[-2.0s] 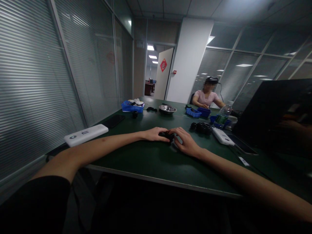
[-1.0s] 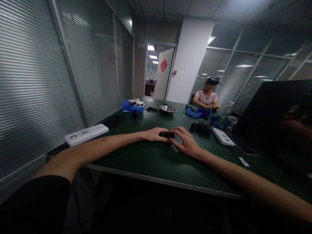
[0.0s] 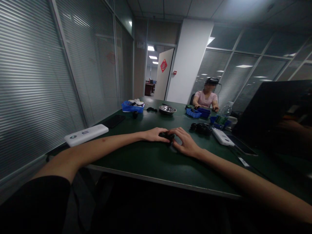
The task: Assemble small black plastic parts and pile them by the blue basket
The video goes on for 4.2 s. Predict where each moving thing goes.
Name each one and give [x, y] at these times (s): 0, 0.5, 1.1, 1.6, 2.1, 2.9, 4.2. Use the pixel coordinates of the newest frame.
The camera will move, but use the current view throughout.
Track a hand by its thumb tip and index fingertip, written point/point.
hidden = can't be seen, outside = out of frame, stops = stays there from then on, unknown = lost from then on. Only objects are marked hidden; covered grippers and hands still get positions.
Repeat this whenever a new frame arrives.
right hand: [174, 141]/[168, 136] [176, 141]/[170, 137] [178, 140]/[170, 138] [182, 134]/[174, 134] [179, 135]/[177, 139] [175, 136]/[173, 135] [174, 141]/[167, 134]

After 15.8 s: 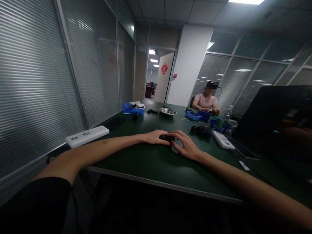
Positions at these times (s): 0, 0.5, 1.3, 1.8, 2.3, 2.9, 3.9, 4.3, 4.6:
right hand: [173, 143]/[168, 135] [175, 144]/[168, 138] [180, 146]/[169, 138] [173, 142]/[169, 135] [172, 142]/[169, 136] [173, 143]/[168, 136] [177, 144]/[170, 138] [173, 141]/[170, 135] [172, 142]/[169, 136]

